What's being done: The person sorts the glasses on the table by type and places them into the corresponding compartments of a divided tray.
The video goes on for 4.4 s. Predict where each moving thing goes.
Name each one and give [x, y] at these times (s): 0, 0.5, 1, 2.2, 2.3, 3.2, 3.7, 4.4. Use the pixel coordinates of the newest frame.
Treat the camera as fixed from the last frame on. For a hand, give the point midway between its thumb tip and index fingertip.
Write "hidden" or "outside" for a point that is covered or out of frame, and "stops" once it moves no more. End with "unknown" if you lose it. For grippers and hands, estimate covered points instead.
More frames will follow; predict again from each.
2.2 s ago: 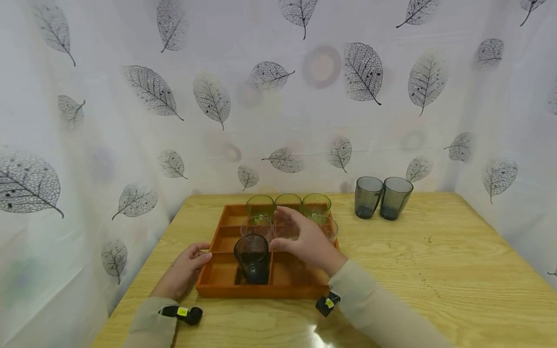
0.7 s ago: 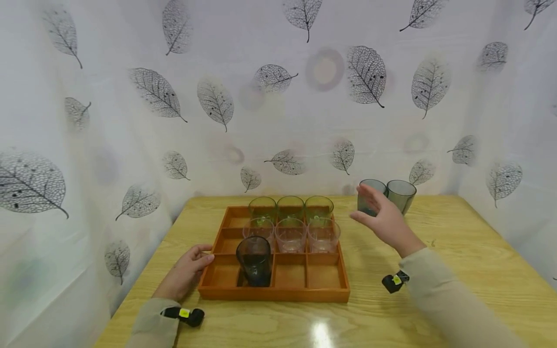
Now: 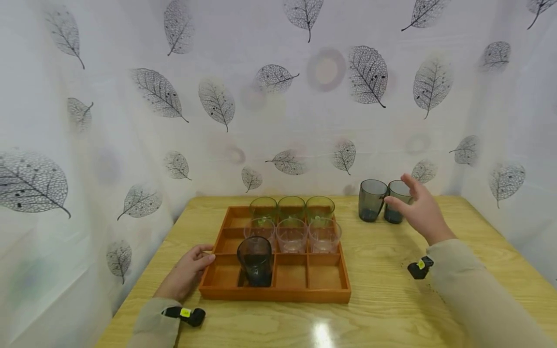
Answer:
dark gray glass: [398, 201] [398, 201] [399, 200] [396, 215] [395, 216] [374, 233] [353, 238] [305, 251]
right hand: [396, 186] [405, 185] [403, 187] [399, 202] [398, 204] [374, 220] [354, 225] [303, 240]

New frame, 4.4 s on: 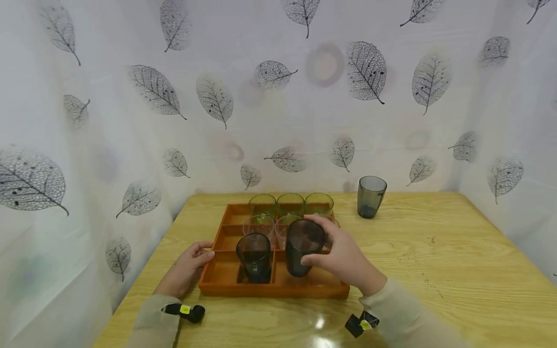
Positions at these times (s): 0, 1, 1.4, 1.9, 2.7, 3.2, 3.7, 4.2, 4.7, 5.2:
dark gray glass: [304, 247] [295, 259] stops
right hand: [301, 237] [290, 252] [290, 252] [295, 245] [327, 215] [362, 197] [378, 185] [375, 181] [373, 182] [372, 185]

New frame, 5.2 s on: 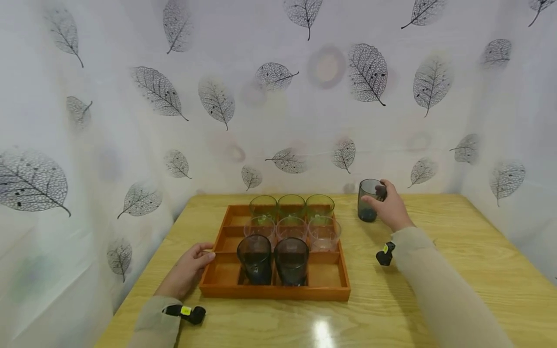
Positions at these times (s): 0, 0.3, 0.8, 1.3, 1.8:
dark gray glass: [371, 200] [371, 205] [372, 216] [362, 230] [341, 248]
right hand: [373, 187] [374, 192] [374, 202] [363, 217] [343, 237]

